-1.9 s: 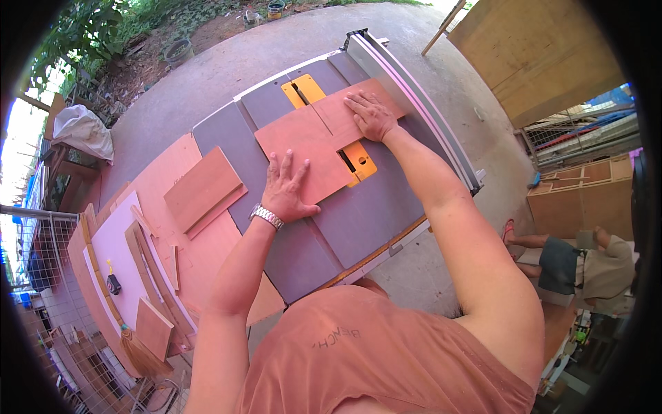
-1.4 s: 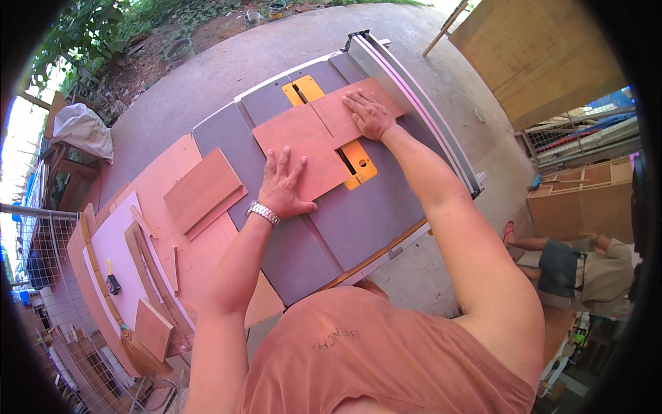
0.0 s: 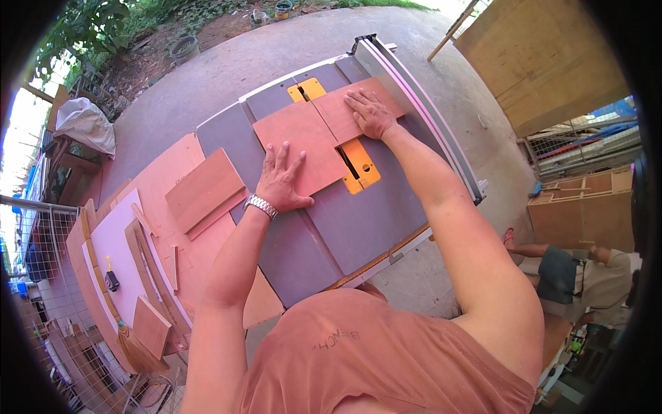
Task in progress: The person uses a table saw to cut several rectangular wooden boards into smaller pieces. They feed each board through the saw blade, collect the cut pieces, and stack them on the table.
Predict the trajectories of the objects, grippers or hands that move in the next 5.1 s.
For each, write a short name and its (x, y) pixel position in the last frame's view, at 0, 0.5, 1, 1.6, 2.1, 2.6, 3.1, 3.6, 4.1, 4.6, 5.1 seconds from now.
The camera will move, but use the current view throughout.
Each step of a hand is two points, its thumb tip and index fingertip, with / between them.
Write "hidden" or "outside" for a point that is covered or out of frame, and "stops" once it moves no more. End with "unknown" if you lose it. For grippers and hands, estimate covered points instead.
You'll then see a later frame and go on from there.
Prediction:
reddish rectangular plywood board: hidden (358, 108) (358, 106) (357, 104) (355, 103) (353, 100) (350, 97) (346, 91) (344, 89) (341, 87) (336, 80)
reddish rectangular plywood board: (300, 149) (299, 148) hidden hidden hidden (291, 136) (286, 152) (285, 175) stops
thin plywood strip: hidden hidden hidden hidden hidden (320, 120) (320, 120) (320, 120) (320, 120) (319, 121) (250, 87)

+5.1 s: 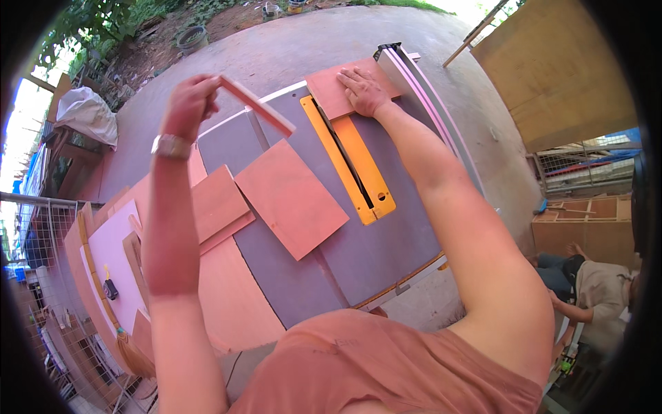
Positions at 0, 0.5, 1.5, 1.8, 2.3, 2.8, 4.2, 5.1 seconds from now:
reddish rectangular plywood board: (352, 88) (345, 76) (302, 38) (182, 214) (233, 339) (233, 333) stops
reddish rectangular plywood board: (291, 199) (291, 199) (291, 199) (291, 199) (291, 199) (296, 186) (300, 230) (351, 284)
small stack of reddish plywood boards: (217, 205) (217, 205) (217, 205) (217, 205) (217, 205) (217, 205) (217, 205) (192, 218)
thin plywood strip: (258, 106) (195, 314) hidden hidden (203, 320) (185, 327) hidden hidden
left hand: (216, 77)/(219, 86) (166, 293)/(171, 299) (212, 292)/(209, 294) (206, 291)/(200, 292) (187, 287)/(180, 287) (205, 297)/(192, 291) (206, 245)/(184, 219) (208, 218)/(182, 193)
right hand: (349, 90)/(340, 75) (341, 81)/(334, 65) (331, 36)/(317, 30) (253, 173)/(215, 166) (271, 333)/(256, 323) (261, 198)/(285, 161) (271, 224)/(280, 188) (353, 306)/(326, 279)

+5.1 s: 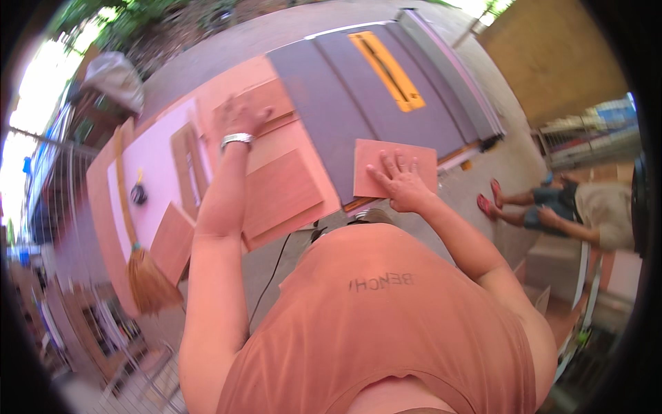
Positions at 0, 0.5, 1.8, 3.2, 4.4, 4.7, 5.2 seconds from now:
reddish rectangular plywood board: (395, 171) (439, 145) (441, 124) (437, 120) (429, 108) (428, 105) (425, 105)
small stack of reddish plywood boards: (254, 110) (266, 114) (351, 137) (390, 137) (384, 119) stops
left hand: (270, 110)/(247, 91) (271, 121)/(250, 98) (364, 179)/(348, 140) (381, 192)/(369, 145) unknown
right hand: (397, 198)/(372, 167) (446, 169)/(421, 150) (441, 127)/(442, 118) (436, 128)/(433, 111) (427, 115)/(424, 99) (423, 111)/(420, 96) (425, 109)/(420, 95)

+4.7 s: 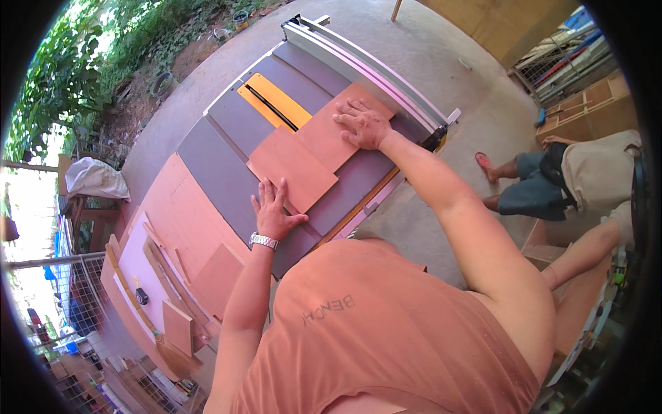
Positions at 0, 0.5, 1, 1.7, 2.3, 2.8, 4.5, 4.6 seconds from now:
reddish rectangular plywood board: (345, 126) (343, 126) (341, 123) (333, 118) (331, 115) (331, 115) (324, 108) (324, 108)
small stack of reddish plywood boards: (292, 169) (293, 168) (289, 167) (283, 161) (281, 158) (279, 157) (270, 150) (271, 150)
left hand: (307, 218)/(282, 179) (309, 216)/(282, 176) (306, 214)/(279, 175) (301, 209)/(273, 169) (299, 205)/(271, 167) (295, 203)/(269, 165) (285, 195)/(261, 157) (285, 194)/(261, 156)
right hand: (344, 134)/(336, 118) (346, 129)/(336, 116) (343, 126)/(334, 115) (337, 120)/(328, 109) (336, 117)/(325, 106) (332, 114)/(323, 105) (322, 108)/(314, 100) (322, 107)/(314, 99)

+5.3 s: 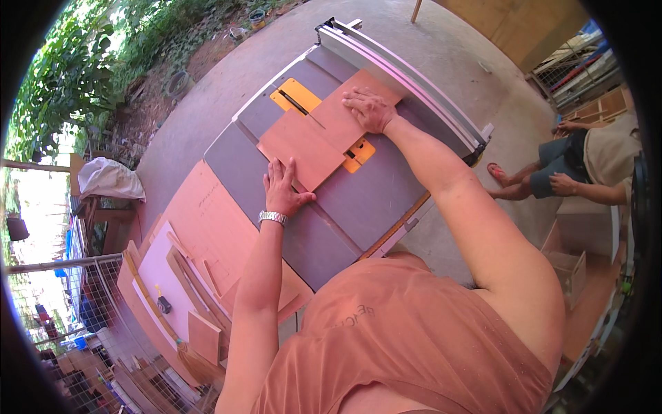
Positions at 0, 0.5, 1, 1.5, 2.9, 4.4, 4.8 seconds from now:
reddish rectangular plywood board: (356, 111) (353, 107) (352, 104) (349, 101) (339, 91) (323, 81) (316, 74)
small stack of reddish plywood boards: (301, 150) (296, 147) hidden hidden (280, 129) (266, 129) (248, 163)
right hand: (354, 111)/(345, 101) (352, 107)/(343, 98) (348, 105)/(340, 97) (345, 102)/(337, 94) (334, 92)/(327, 86) (319, 80)/(313, 75) (310, 74)/(304, 69)

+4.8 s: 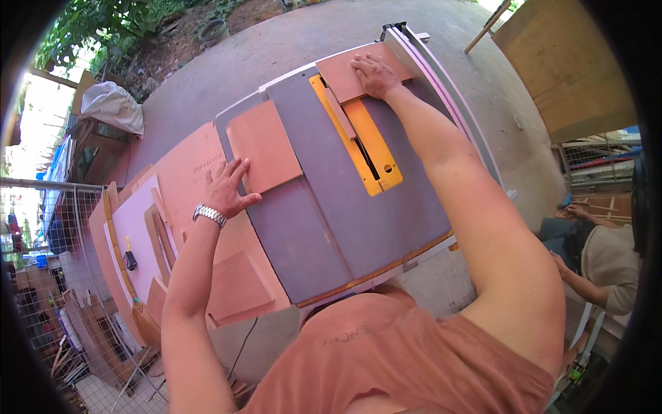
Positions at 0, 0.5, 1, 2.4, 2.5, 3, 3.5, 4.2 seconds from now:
reddish rectangular plywood board: (363, 71) (359, 67) (355, 67) (238, 196) (235, 209) (238, 203) stops
thin plywood strip: (340, 113) (340, 113) (308, 99) (186, 214) (188, 215) (192, 225) stops
left hand: (255, 190)/(246, 160) (320, 88)/(316, 98) (286, 77)/(285, 83) (183, 230)/(185, 225) (183, 231)/(185, 227) (228, 262)/(220, 235) (234, 264)/(224, 241) (244, 272)/(235, 254)
right hand: (358, 69)/(353, 61) (357, 65)/(349, 57) (368, 83)/(350, 57) (250, 212)/(234, 199) (261, 247)/(248, 233) (301, 275)/(302, 267) (321, 269)/(332, 257) (363, 335)/(365, 332)

